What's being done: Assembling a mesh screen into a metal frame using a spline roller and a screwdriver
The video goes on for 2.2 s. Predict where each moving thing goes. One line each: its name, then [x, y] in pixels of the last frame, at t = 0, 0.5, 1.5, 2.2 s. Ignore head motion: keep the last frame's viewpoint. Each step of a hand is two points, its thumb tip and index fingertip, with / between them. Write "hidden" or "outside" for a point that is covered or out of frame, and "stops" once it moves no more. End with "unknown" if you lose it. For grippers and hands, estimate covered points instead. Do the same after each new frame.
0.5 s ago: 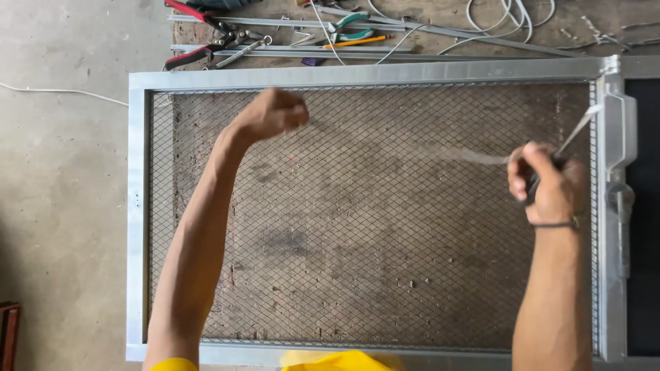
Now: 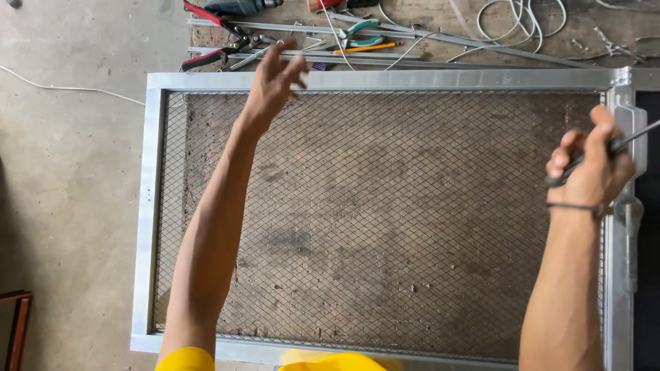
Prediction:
black-handled flathead screwdriver: [613, 147] [523, 292] outside [608, 236]
left hand: [301, 65]/[298, 49] [319, 196]/[303, 160] [380, 296]/[378, 262] [577, 246]/[586, 219]
right hand: [600, 120]/[585, 115] [505, 272]/[500, 268] outside [595, 243]/[615, 239]

